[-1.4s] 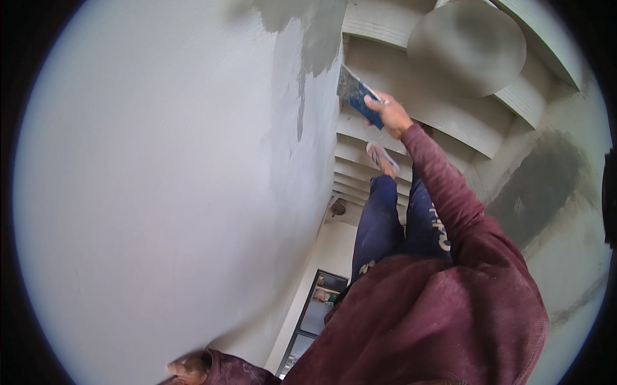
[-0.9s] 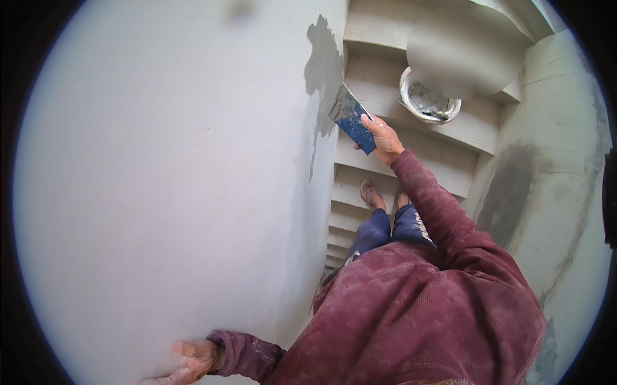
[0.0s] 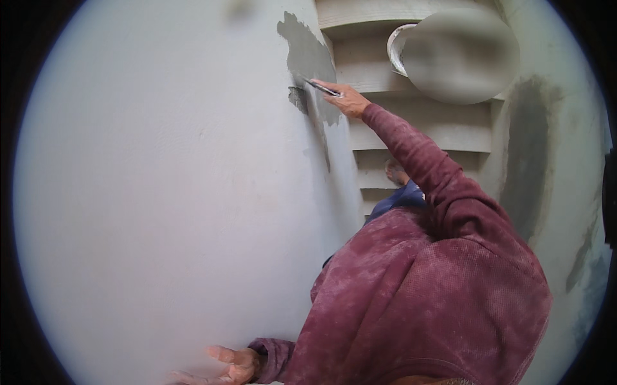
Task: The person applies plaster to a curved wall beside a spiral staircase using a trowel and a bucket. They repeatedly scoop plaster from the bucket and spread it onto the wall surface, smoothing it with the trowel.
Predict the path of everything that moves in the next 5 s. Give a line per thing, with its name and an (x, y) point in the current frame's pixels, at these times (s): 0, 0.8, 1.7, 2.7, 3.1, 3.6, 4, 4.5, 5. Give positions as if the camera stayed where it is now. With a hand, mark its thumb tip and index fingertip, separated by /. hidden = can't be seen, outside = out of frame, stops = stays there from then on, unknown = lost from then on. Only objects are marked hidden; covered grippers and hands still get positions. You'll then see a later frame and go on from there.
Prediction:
blue plastering trowel: (322, 89) (319, 112) (308, 100) (300, 69) (321, 147) (308, 117) (304, 71) (325, 127) (306, 148)
left hand: (210, 350)/(170, 382) (208, 350)/(160, 372) (208, 345)/(157, 360) (206, 349)/(160, 384) (206, 344)/(161, 378) (211, 351)/(161, 372) (211, 349)/(158, 365) (202, 344)/(159, 365) (211, 349)/(165, 369)
right hand: (321, 100)/(310, 86) (321, 120)/(309, 106) (317, 113)/(306, 99) (307, 81)/(295, 67) (330, 148)/(315, 135) (319, 129)/(307, 115) (314, 87)/(303, 73) (328, 139)/(315, 124) (319, 139)/(302, 126)

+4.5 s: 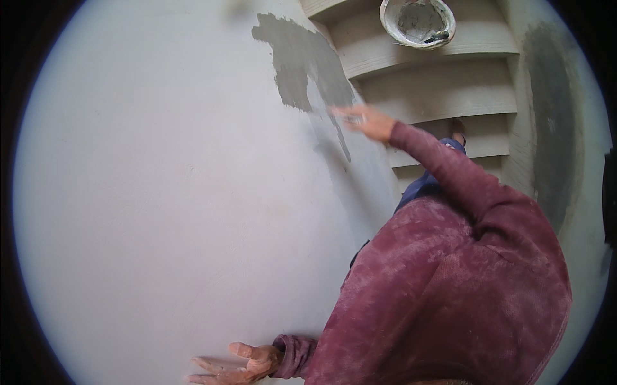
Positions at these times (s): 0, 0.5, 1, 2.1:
blue plastering trowel: (337, 115) (322, 140) (302, 80) (306, 85)
left hand: (231, 343)/(195, 362) (237, 347)/(199, 365) (238, 344)/(201, 362) (234, 326)/(196, 349)
right hand: (343, 127)/(327, 114) (333, 128)/(314, 118) (314, 85)/(299, 74) (325, 97)/(304, 84)

